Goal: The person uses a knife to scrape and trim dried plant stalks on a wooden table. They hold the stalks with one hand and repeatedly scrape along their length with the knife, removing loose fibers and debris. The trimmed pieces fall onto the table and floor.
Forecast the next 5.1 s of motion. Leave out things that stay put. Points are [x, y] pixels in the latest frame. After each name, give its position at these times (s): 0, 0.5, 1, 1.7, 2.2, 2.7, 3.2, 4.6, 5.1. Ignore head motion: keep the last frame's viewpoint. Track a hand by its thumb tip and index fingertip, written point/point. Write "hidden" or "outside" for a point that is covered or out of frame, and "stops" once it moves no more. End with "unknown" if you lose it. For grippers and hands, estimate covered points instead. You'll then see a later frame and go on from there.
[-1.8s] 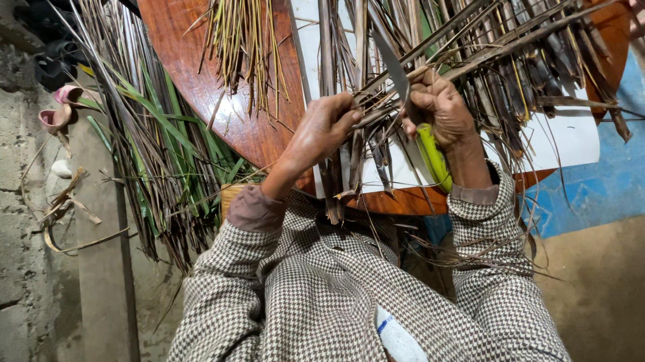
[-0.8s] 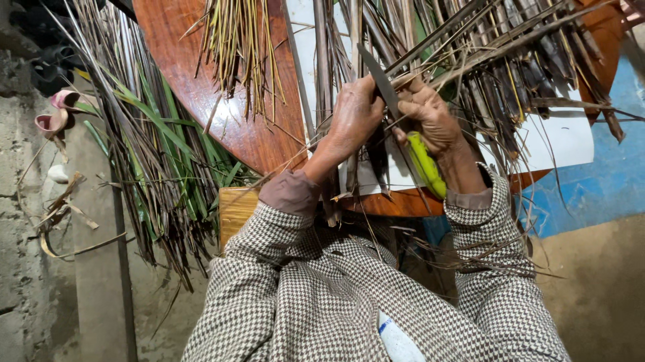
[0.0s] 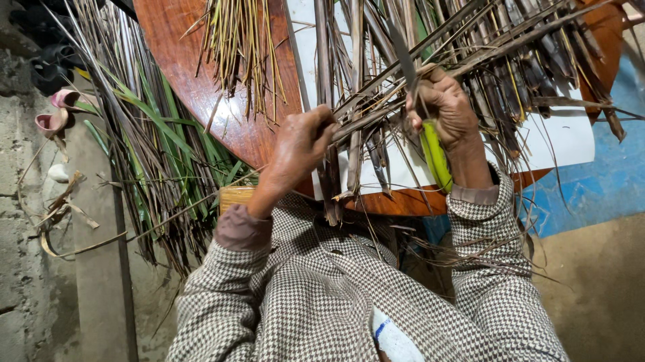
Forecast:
knife with lime-green handle: [420, 107] [412, 114] [406, 117] [409, 115] [406, 117] [410, 115] [413, 111] [431, 101] [414, 112]
long thin dried stalk: [324, 121] [364, 96] [372, 69] [355, 43] [358, 45] [377, 77] [351, 105] [316, 121] [352, 56]
left hand: [334, 128]/[334, 128] [370, 102]/[370, 104] [375, 77]/[384, 72] [353, 41]/[352, 50] [352, 46]/[352, 53] [382, 85]/[388, 73] [373, 98]/[371, 99] [334, 119]/[330, 123] [350, 54]/[349, 64]
right hand: [418, 86]/[418, 77] [409, 93]/[405, 76] [403, 97]/[401, 84] [404, 97]/[406, 82] [402, 101]/[401, 88] [408, 99]/[402, 75] [411, 91]/[409, 74] [428, 78]/[428, 62] [410, 94]/[404, 78]

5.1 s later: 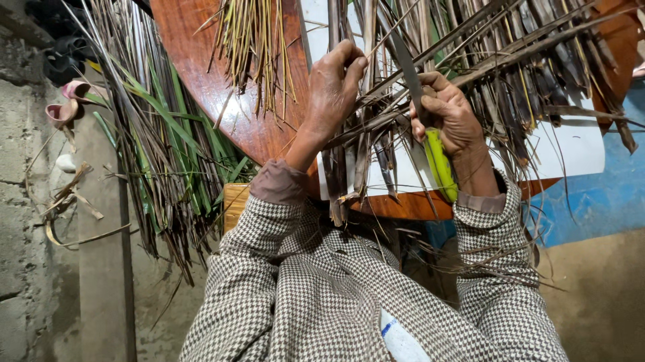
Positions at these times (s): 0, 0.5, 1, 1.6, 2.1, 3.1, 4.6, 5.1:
knife with lime-green handle: [424, 117] [417, 123] [415, 126] [416, 125] [417, 122] [416, 124] [433, 113] [425, 116]
long thin dried stalk: [365, 58] [371, 50] [370, 50] [389, 91] [358, 114] [390, 96] [338, 122] [368, 110]
left hand: [363, 57]/[362, 66] [366, 47]/[369, 59] [366, 42]/[367, 58] [392, 89]/[386, 100] [386, 102]/[384, 110] [398, 100]/[402, 95] [344, 123]/[344, 124] [371, 115]/[370, 118]
right hand: [421, 99]/[416, 82] [411, 105]/[410, 90] [410, 109]/[407, 93] [413, 108]/[405, 85] [414, 107]/[411, 93] [410, 103]/[407, 90] [432, 96]/[429, 65] [422, 100]/[418, 86]

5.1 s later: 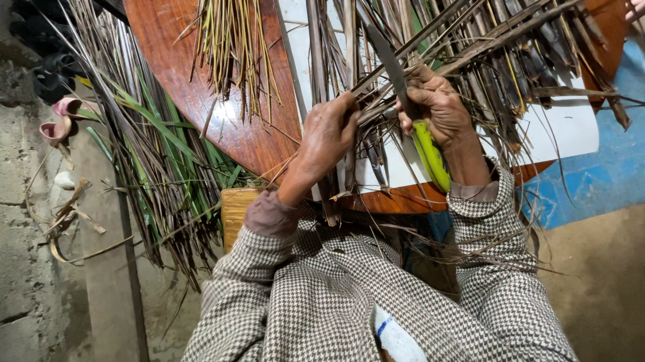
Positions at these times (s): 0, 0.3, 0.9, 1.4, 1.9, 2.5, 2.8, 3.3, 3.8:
knife with lime-green handle: [410, 109] [414, 105] [402, 117] [409, 112] [411, 110] [421, 107] [421, 107] [436, 103] [413, 113]
long thin dried stalk: [353, 107] [328, 126] [355, 105] [353, 106] [339, 120] [325, 144] [320, 150] [316, 146] [340, 124]
left hand: [356, 112]/[356, 115] [335, 131]/[334, 132] [370, 104]/[370, 103] [371, 109]/[368, 110] [353, 127]/[353, 126] [335, 147]/[334, 151] [327, 154]/[329, 154] [324, 147]/[321, 151] [350, 121]/[344, 131]
right hand: [406, 92]/[402, 78] [412, 88]/[406, 70] [396, 100]/[391, 86] [404, 91]/[396, 84] [409, 89]/[401, 79] [417, 86]/[411, 80] [417, 88]/[405, 77] [430, 76]/[420, 65] [407, 92]/[396, 78]

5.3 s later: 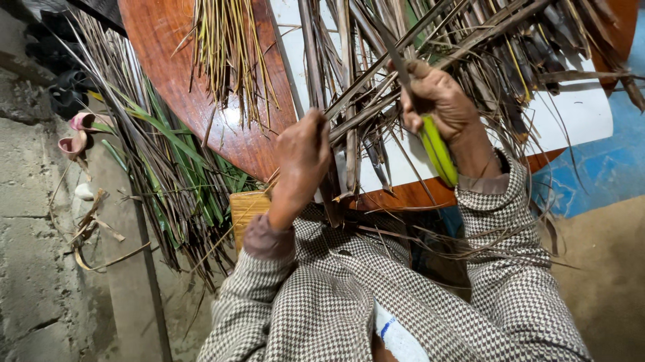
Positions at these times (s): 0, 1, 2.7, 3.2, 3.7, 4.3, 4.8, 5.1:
knife with lime-green handle: [417, 105] [443, 84] [423, 95] [416, 99] [409, 108] [415, 106] [409, 107] [407, 112]
long thin dried stalk: [319, 127] [297, 120] [11, 110] [309, 96] [346, 106] [358, 114] [357, 100] [361, 100]
left hand: [324, 124]/[324, 129] [306, 114]/[300, 119] [62, 156]/[18, 140] [300, 80]/[306, 77] [339, 98]/[342, 93] [367, 121]/[374, 119] [361, 108]/[364, 107] [366, 110]/[368, 110]
right hand: [408, 79]/[392, 66] [442, 57]/[441, 20] [418, 75]/[404, 57] [412, 84]/[395, 60] [404, 90]/[391, 65] [408, 88]/[395, 64] [407, 91]/[393, 66] [403, 95]/[394, 76]

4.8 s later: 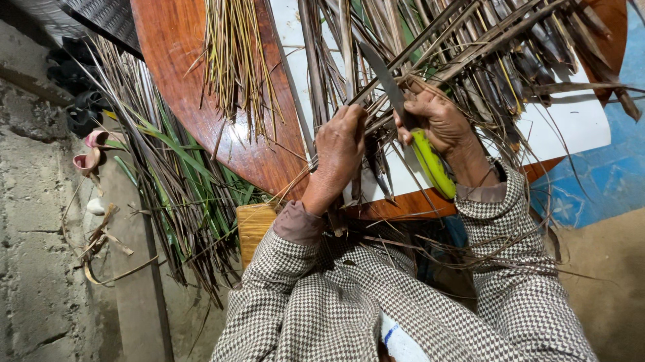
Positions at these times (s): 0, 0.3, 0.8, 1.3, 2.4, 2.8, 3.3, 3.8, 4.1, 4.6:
knife with lime-green handle: [407, 121] [405, 125] [407, 122] [417, 114] [405, 127] [413, 119] [421, 114] [420, 113] [403, 129] [411, 121]
long thin dried stalk: [358, 115] [362, 114] [354, 126] [332, 148] [348, 125] [343, 135] [317, 164] [323, 153] [345, 131] [339, 140]
left hand: [362, 122]/[364, 121] [367, 124]/[368, 124] [357, 140]/[359, 138] [338, 162]/[341, 157] [360, 132]/[361, 130] [353, 148]/[356, 144] [327, 170]/[327, 166] [336, 154]/[336, 150] [369, 129]/[372, 124] [353, 143]/[356, 142]
right hand: [404, 105]/[391, 83] [401, 110]/[392, 92] [402, 106]/[397, 93] [413, 95]/[410, 86] [397, 110]/[390, 98] [410, 100]/[403, 89] [418, 95]/[409, 81] [418, 94]/[413, 81] [397, 110]/[394, 98] [406, 102]/[402, 93]

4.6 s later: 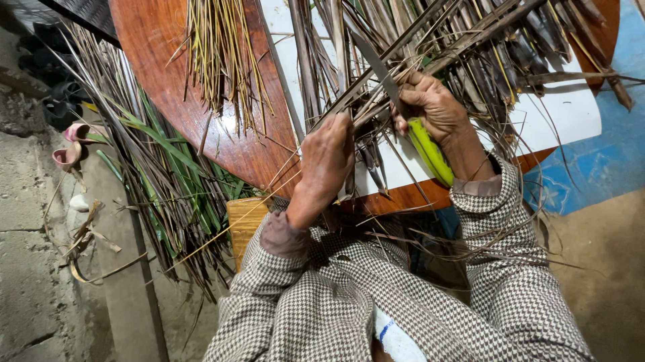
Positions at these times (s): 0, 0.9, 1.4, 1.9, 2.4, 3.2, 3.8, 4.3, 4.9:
knife with lime-green handle: [404, 113] [402, 112] [403, 113] [403, 116] [393, 125] [393, 126] [400, 117] [398, 123] [398, 122]
long thin dried stalk: [331, 133] [306, 176] [306, 165] [308, 153] [312, 134] [311, 142] [314, 147] stops
left hand: [345, 136]/[348, 134] [325, 165]/[327, 157] [324, 145]/[321, 150] [336, 135]/[331, 130] [343, 102]/[341, 104] [325, 110]/[341, 91] [346, 111]/[346, 108] [340, 111]/[343, 119] [341, 118]/[345, 123]
right hand: [400, 93]/[395, 84] [395, 97]/[399, 79] [386, 112]/[395, 48] [386, 113]/[394, 46] [376, 128]/[402, 46] [376, 131]/[391, 51] [383, 115]/[392, 51] [376, 119]/[385, 59] [377, 121]/[390, 57]

